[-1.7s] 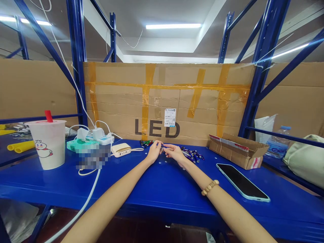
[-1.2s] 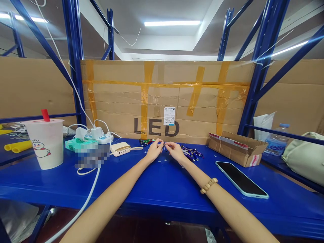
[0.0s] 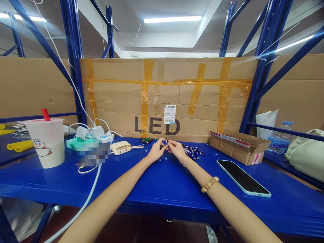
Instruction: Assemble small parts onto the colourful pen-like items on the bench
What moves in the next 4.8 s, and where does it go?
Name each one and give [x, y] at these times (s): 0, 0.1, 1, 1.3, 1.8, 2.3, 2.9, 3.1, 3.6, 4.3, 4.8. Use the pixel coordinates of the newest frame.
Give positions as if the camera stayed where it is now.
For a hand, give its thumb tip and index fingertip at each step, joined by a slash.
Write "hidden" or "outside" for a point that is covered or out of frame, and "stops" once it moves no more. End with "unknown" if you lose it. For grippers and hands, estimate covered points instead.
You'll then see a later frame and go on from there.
left hand: [167, 146]/[168, 141] [167, 146]/[167, 141] [166, 144]/[167, 145] [164, 144]/[165, 143] [161, 140]/[161, 143] [163, 141]/[163, 147] [163, 142]/[164, 145] [163, 142]/[164, 145] [163, 142]/[164, 145] [165, 145]/[168, 144] [166, 146]/[166, 148]
right hand: [166, 142]/[164, 140] [166, 142]/[164, 142] [169, 140]/[167, 139] [169, 141]/[167, 139] [169, 143]/[165, 140] [164, 148]/[161, 143] [164, 147]/[164, 151] [164, 147]/[165, 152] [165, 144]/[165, 150] [174, 141]/[174, 143] [171, 139]/[169, 143]

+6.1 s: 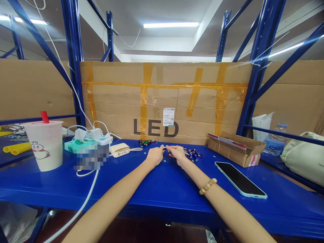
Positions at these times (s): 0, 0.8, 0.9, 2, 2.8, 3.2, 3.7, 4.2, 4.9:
left hand: [164, 150]/[163, 149] [162, 154]/[167, 152] [161, 154]/[166, 152] [165, 155]/[170, 156] [160, 150]/[164, 153] [165, 154]/[166, 156] [164, 153]/[166, 156] [168, 158]/[173, 158] [168, 157]/[172, 155]
right hand: [166, 146]/[166, 148] [170, 145]/[169, 147] [169, 145]/[169, 147] [171, 151]/[170, 150] [178, 147]/[177, 147] [173, 148]/[175, 150] [175, 153]/[174, 153] [176, 151]/[174, 150] [174, 154]/[175, 154]

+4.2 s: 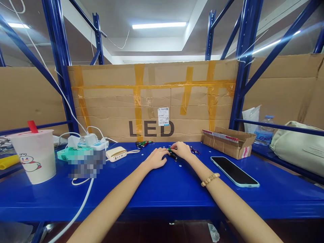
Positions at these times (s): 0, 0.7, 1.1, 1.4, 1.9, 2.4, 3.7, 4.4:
black pen-like item: [173, 156] [171, 158] [169, 159] [172, 160] [170, 159] [174, 158] hidden [150, 146]
left hand: [165, 157]/[171, 157] [166, 157]/[169, 154] [168, 160]/[172, 163] [173, 162]/[174, 164] [168, 160]/[169, 158] [173, 159]/[174, 157] [145, 150]/[143, 148] [149, 138]/[149, 137]
right hand: [173, 150]/[171, 149] [171, 153]/[172, 153] [172, 141]/[173, 146] [174, 138]/[175, 142] [174, 139]/[174, 143] [175, 139]/[174, 142] [165, 153]/[165, 154] [162, 151]/[161, 146]

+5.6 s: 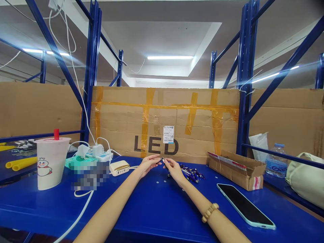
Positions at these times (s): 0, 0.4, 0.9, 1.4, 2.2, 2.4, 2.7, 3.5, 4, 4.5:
black pen-like item: [163, 161] [162, 163] [164, 168] [161, 170] [156, 167] [156, 166] [158, 168] hidden hidden [164, 170]
left hand: [160, 159]/[160, 155] [158, 156]/[160, 153] [162, 158]/[165, 163] [163, 163]/[163, 161] [162, 158]/[165, 160] [159, 156]/[163, 162] [162, 162]/[162, 164] [161, 161]/[164, 167] [161, 160]/[161, 170] [165, 164]/[162, 173]
right hand: [164, 160]/[162, 160] [163, 161]/[160, 164] [163, 161]/[161, 163] [163, 165]/[163, 159] [166, 163]/[166, 165] [166, 164]/[166, 165] [162, 170]/[162, 168] [161, 166]/[158, 173] [163, 166]/[159, 163] [163, 172]/[166, 179]

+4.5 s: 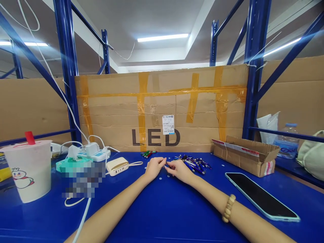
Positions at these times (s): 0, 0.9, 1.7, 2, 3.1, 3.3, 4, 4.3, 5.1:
left hand: [167, 158]/[164, 167] [166, 158]/[165, 165] [169, 164]/[171, 161] [167, 163]/[167, 165] [171, 164]/[169, 161] [173, 166]/[171, 163] [170, 163]/[170, 163] [170, 163]/[171, 165] [168, 172]/[170, 168]
right hand: [165, 167]/[169, 174] [168, 162]/[170, 169] [176, 155]/[178, 159] [178, 159]/[179, 161] [170, 157]/[174, 166] [171, 156]/[173, 167] [170, 159]/[174, 167] stops

